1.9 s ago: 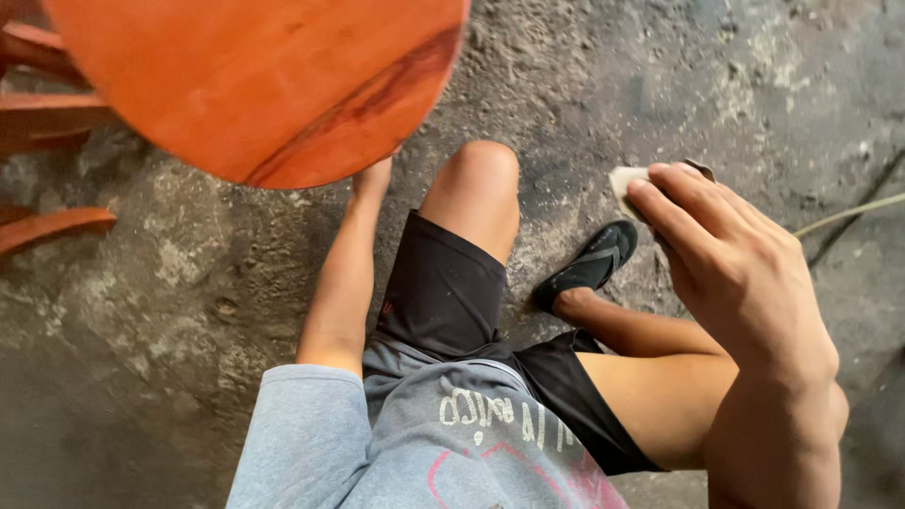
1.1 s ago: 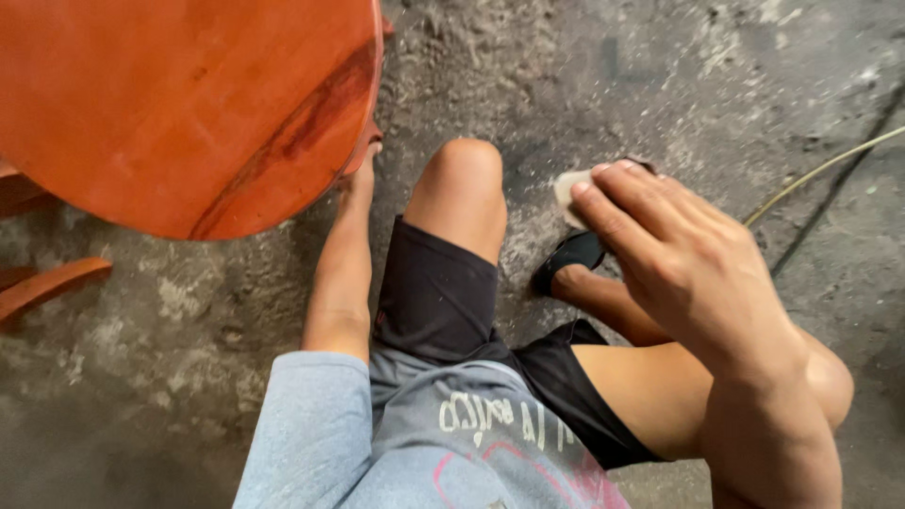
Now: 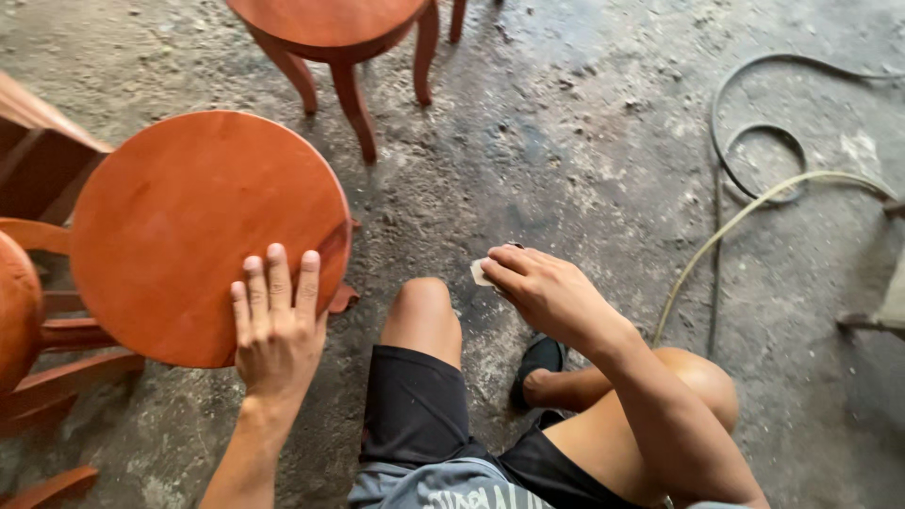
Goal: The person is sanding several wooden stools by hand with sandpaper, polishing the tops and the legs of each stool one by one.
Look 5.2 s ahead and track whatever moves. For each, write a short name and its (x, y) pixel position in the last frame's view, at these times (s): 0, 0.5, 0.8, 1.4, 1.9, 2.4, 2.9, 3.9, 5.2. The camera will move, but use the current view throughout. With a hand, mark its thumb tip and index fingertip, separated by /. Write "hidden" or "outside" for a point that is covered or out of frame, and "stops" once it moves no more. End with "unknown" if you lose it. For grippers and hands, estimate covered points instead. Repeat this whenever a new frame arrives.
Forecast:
folded piece of sandpaper: (491, 267) (504, 271) (485, 265) (453, 266) (322, 280) (310, 208) (262, 186) (263, 187) (246, 194)
left hand: (322, 296)/(308, 248) (286, 243)/(248, 178) (302, 194)/(248, 125) (205, 135)/(178, 130) (196, 117)/(176, 121) (215, 114)/(207, 115) (209, 118)/(191, 127) (282, 243)/(221, 218) (346, 305)/(285, 274)
right hand: (498, 289)/(484, 266) (499, 298)/(478, 272) (482, 301)/(470, 271) (463, 293)/(443, 266) (345, 314)/(309, 284) (328, 247)/(301, 211) (288, 219)/(261, 188) (285, 214)/(253, 185) (283, 212)/(252, 195)

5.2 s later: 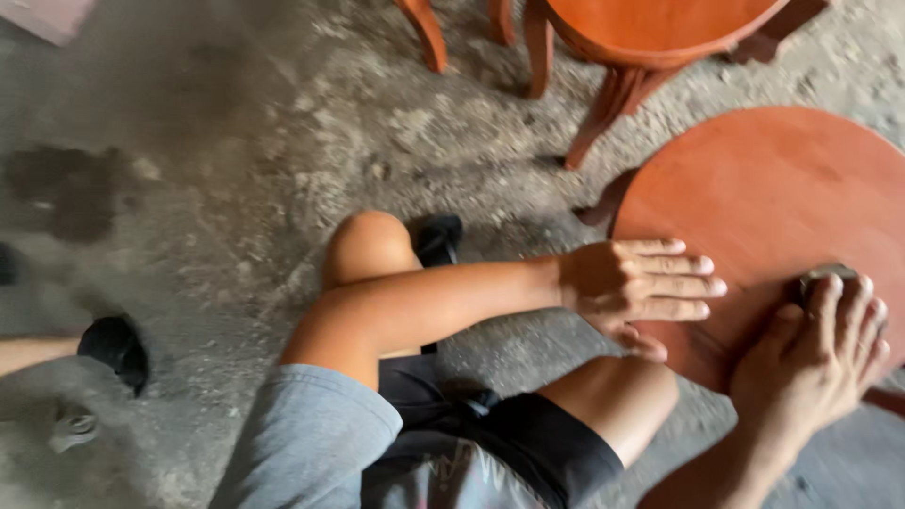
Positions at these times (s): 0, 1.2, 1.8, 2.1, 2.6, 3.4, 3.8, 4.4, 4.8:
folded piece of sandpaper: (829, 288) (806, 290) (798, 281) (790, 256) (827, 227) (861, 253) (866, 241) outside outside
left hand: (657, 362)/(703, 303) (646, 196)/(633, 158) (631, 210)/(623, 153) (523, 145)/(514, 144) outside outside outside outside outside
right hand: (796, 323)/(823, 291) (777, 322)/(800, 296) (761, 309)/(787, 289) (760, 293)/(788, 263) (805, 259)/(826, 232) (829, 279)/(846, 263) (842, 265)/(859, 251) outside outside

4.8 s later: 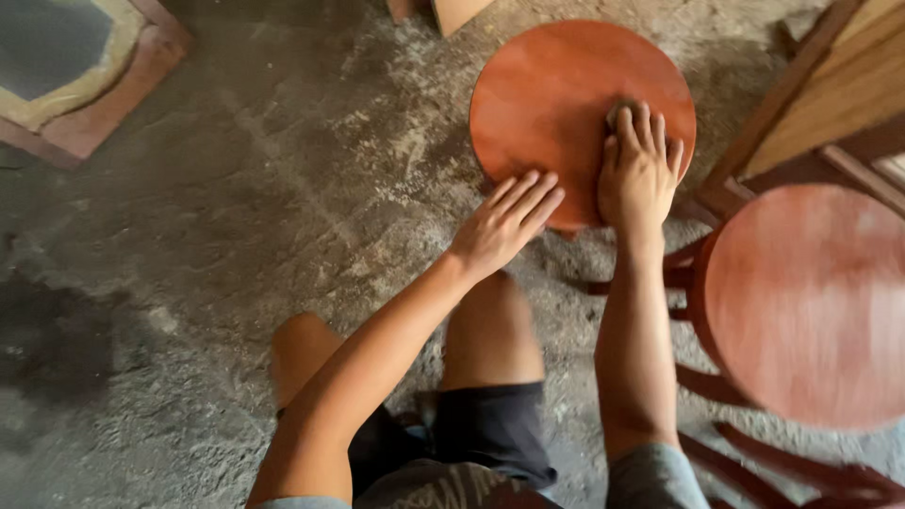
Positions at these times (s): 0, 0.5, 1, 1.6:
folded piece of sandpaper: (625, 117) (620, 117) (619, 119) (597, 137)
left hand: (541, 220)/(560, 188) (543, 224)/(551, 191) (552, 222)/(560, 181) (552, 121)/(552, 63)
right hand: (606, 137)/(618, 106) (600, 140)/(616, 108) (602, 143)/(617, 114) (587, 163)/(598, 134)

